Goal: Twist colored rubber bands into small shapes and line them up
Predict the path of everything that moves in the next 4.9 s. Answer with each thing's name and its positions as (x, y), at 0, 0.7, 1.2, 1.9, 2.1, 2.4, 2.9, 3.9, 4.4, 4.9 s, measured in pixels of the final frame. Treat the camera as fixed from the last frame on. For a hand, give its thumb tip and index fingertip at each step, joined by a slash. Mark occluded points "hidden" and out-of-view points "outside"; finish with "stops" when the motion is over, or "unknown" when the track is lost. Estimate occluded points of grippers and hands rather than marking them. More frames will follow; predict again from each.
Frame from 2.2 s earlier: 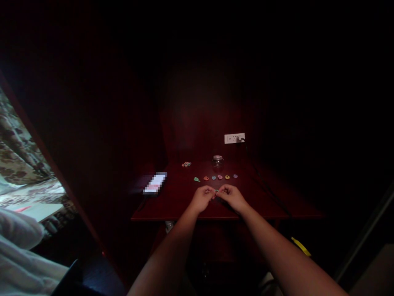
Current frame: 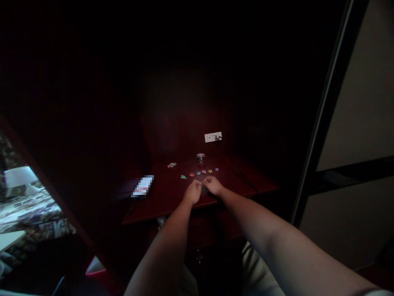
left hand: (200, 185)/(201, 187) (205, 192)/(203, 187) (203, 189)/(202, 188) (203, 187)/(203, 189) (203, 190)/(202, 188) (201, 185)/(201, 185) (202, 186)/(201, 187) stops

